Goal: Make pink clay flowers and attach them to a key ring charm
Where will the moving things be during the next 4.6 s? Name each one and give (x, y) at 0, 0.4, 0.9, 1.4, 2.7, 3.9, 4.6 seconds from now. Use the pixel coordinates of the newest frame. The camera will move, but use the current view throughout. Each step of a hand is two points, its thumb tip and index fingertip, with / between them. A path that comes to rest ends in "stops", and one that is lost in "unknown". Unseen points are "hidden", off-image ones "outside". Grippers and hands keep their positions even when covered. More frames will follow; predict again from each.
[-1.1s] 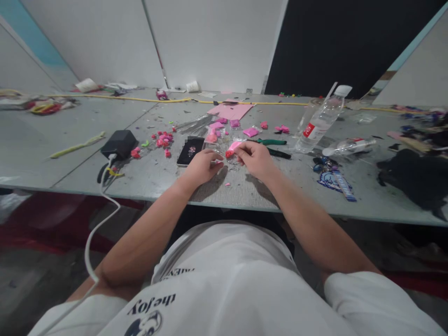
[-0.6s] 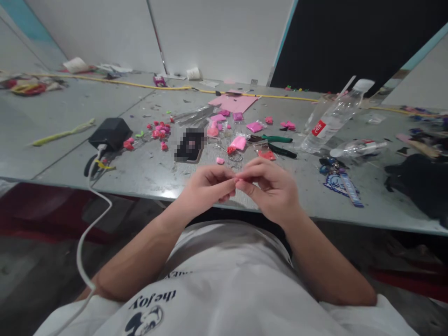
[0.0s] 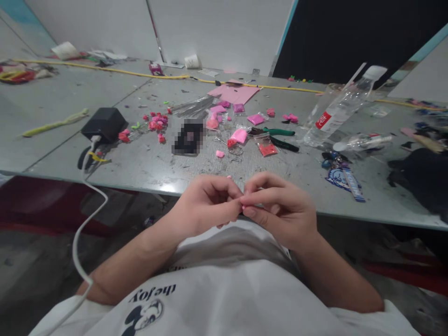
small pink clay flower: (228, 177) (228, 177) (228, 177) (231, 177) (246, 193) (250, 204) (249, 224)
tiny pink clay petal: (243, 206) (247, 222) (274, 170) (272, 170) (256, 199) (252, 208) hidden
left hand: (248, 209)/(240, 212) (242, 222)/(233, 229) (227, 182)/(225, 180) (233, 176)/(233, 179) (249, 192)/(248, 197) (245, 211)/(255, 205) (245, 227)/(259, 225)
right hand: (243, 212)/(240, 204) (245, 232)/(251, 215) (273, 171)/(274, 177) (271, 170)/(269, 182) (250, 205)/(247, 198) (250, 208)/(253, 217) (243, 236)/(258, 230)

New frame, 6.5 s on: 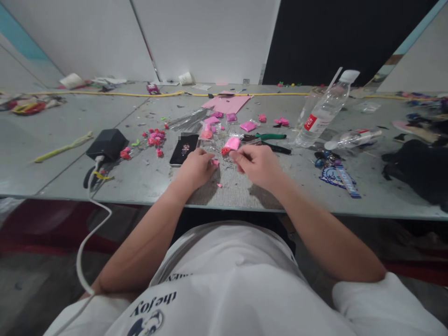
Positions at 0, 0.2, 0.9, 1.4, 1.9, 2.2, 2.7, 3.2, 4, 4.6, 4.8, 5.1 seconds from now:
left hand: (214, 164)/(215, 162) (217, 161)/(218, 158) (220, 163)/(219, 161) (220, 165)/(221, 164) (218, 168)/(220, 166) (219, 168)/(220, 166) (219, 169)/(220, 167) (219, 170)/(222, 169) (220, 171)/(222, 170) (219, 169)/(222, 166) (216, 165)/(219, 161) (216, 161)/(216, 159)
right hand: (229, 156)/(234, 168) (222, 152)/(219, 154) (217, 162)/(218, 164) (234, 141)/(237, 150) (225, 152)/(229, 151) (222, 151)/(231, 150) (227, 147)/(231, 144) (228, 143)/(229, 143) (227, 148)/(232, 145) (227, 141)/(232, 150) (223, 147)/(233, 154) (227, 152)/(232, 153)

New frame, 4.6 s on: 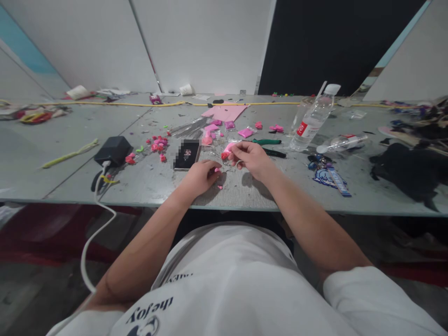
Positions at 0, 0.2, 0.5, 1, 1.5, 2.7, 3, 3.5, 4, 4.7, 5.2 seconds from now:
small pink clay flower: (221, 188) (221, 188) (221, 188) (221, 188) (221, 188) (221, 188) (221, 187) (225, 186) (235, 198) (235, 207) (231, 196)
tiny pink clay petal: hidden hidden hidden (237, 194) (238, 202) (257, 178) (252, 178) (250, 186) (241, 201) (241, 209) (244, 207)
left hand: (219, 172)/(222, 169) (217, 169)/(219, 165) (216, 164)/(217, 163) (244, 197)/(236, 204) (246, 205)/(236, 211) (217, 186)/(220, 183) (221, 187)/(224, 189) (228, 190)/(225, 189) (239, 205)/(237, 198) (243, 220)/(232, 208) (238, 207)/(230, 203)
right hand: (227, 145)/(232, 154) (223, 151)/(232, 158) (227, 155)/(231, 157) (233, 200)/(237, 197) (238, 209)/(234, 206) (255, 178)/(258, 187) (251, 178)/(256, 186) (249, 186)/(245, 198) (238, 208)/(234, 214) (238, 217)/(236, 222) (241, 214)/(239, 220)

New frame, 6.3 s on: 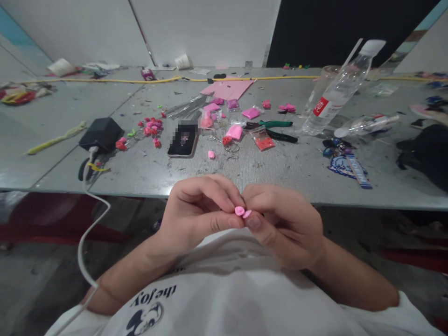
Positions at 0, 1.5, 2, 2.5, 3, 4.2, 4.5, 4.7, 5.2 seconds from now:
small pink clay flower: (239, 211) (242, 224) (235, 222) (235, 217) (237, 228) (224, 175) stops
small lump of pink clay: (211, 154) (211, 154) (211, 154) (211, 154) (211, 154) (211, 155) (226, 150) (226, 152) (227, 158)
left hand: (246, 227)/(233, 219) (245, 229)/(246, 220) (241, 233)/(234, 221) (236, 238)/(232, 217) (244, 238)/(233, 234) (212, 158)/(215, 149) (229, 149)/(227, 148) (229, 150)/(226, 152) (231, 155)/(229, 154)
right hand: (244, 223)/(243, 229) (239, 239)/(236, 237) (231, 233)/(237, 231) (232, 229)/(237, 230) (235, 234)/(240, 237) (246, 163)/(252, 176) (235, 149)/(233, 152) (230, 151)/(225, 153) (239, 149)/(241, 157)

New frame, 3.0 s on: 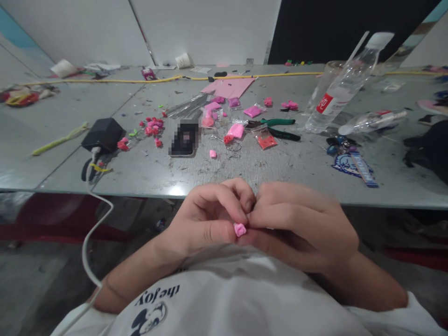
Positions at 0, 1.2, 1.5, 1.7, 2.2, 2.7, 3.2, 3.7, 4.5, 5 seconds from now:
small pink clay flower: (240, 229) (226, 174) stops
small lump of pink clay: (213, 153) (213, 154) (227, 149) (228, 151) (229, 157) (229, 154) stops
left hand: (248, 240)/(237, 235) (214, 157)/(216, 148) (231, 148)/(229, 147) (231, 149)/(228, 151) (233, 154)/(231, 153) (231, 152)/(230, 153) (230, 151)/(228, 147) (234, 156)/(233, 154) (236, 157)/(234, 150) (232, 158)/(236, 150)
right hand: (239, 235)/(243, 239) (248, 162)/(254, 175) (237, 147)/(235, 151) (231, 150)/(227, 152) (241, 148)/(243, 156) (230, 151)/(228, 154) (238, 141)/(239, 144) (230, 157)/(230, 159) (236, 152)/(230, 156) (230, 152)/(232, 153)

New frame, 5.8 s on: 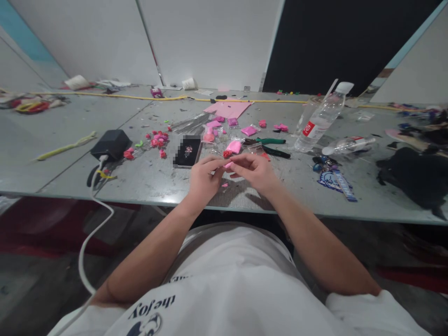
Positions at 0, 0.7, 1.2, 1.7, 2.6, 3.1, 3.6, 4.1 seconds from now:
left hand: (226, 166)/(233, 165) (228, 165)/(230, 165) (230, 165)/(230, 165) (233, 169)/(232, 163) (232, 168)/(228, 159) (233, 172)/(231, 165) (232, 166)/(229, 167) (234, 168)/(232, 166)
right hand: (228, 166)/(229, 163) (228, 168)/(228, 166) (228, 171)/(225, 165) (235, 164)/(230, 166) (231, 172)/(224, 169) (231, 167)/(229, 166) (231, 167)/(232, 164) (232, 168)/(232, 172)

